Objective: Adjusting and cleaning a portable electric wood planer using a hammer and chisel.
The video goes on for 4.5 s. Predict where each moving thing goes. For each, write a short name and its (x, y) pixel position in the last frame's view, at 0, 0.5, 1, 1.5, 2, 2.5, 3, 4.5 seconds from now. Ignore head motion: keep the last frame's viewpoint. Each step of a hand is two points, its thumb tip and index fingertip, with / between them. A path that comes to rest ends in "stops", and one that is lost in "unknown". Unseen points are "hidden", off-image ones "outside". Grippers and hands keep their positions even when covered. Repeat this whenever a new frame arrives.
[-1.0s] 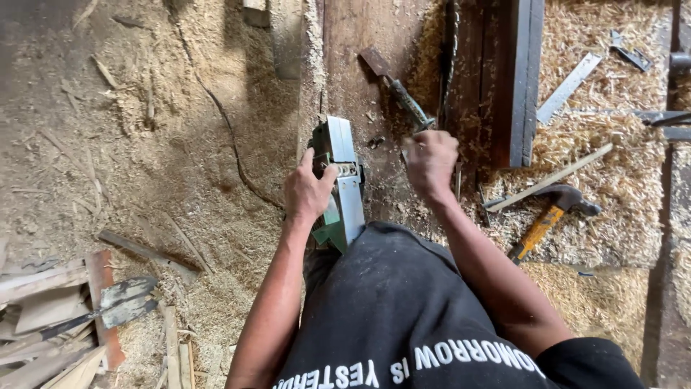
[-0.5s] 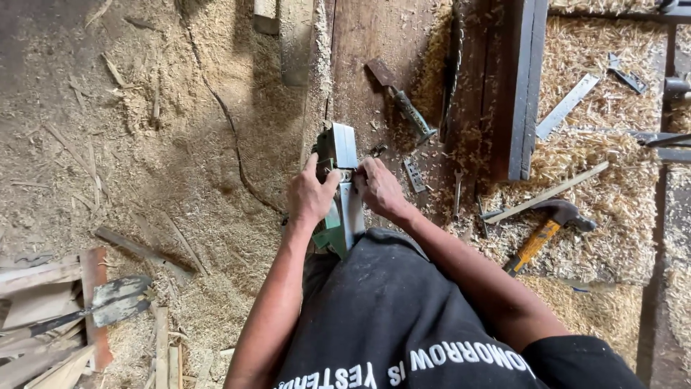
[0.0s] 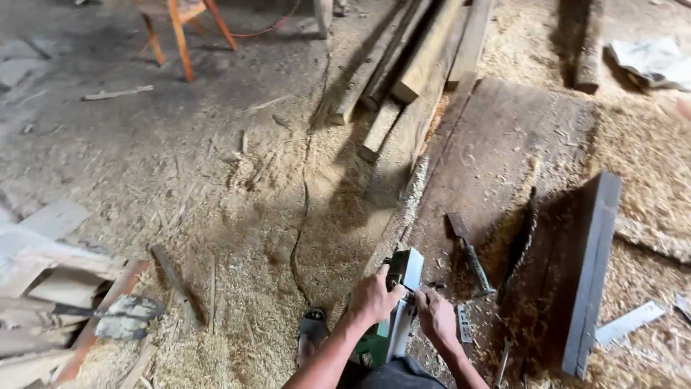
green and silver electric planer: (394, 308) (394, 303) (393, 307) (390, 304) (389, 317) (387, 345) (387, 349) (379, 354)
left hand: (398, 284)/(381, 263) (397, 283)/(383, 261) (398, 286)/(382, 265) (396, 283)/(380, 263) (396, 295)/(379, 274) (389, 326)/(372, 306) (386, 330)/(370, 308) (378, 337)/(363, 316)
right hand: (417, 292)/(423, 299) (418, 293)/(419, 299) (417, 296)/(416, 290) (416, 292)/(418, 303) (414, 306)/(418, 309) (409, 340)/(415, 337) (442, 337)/(440, 334) (392, 349)/(392, 346)

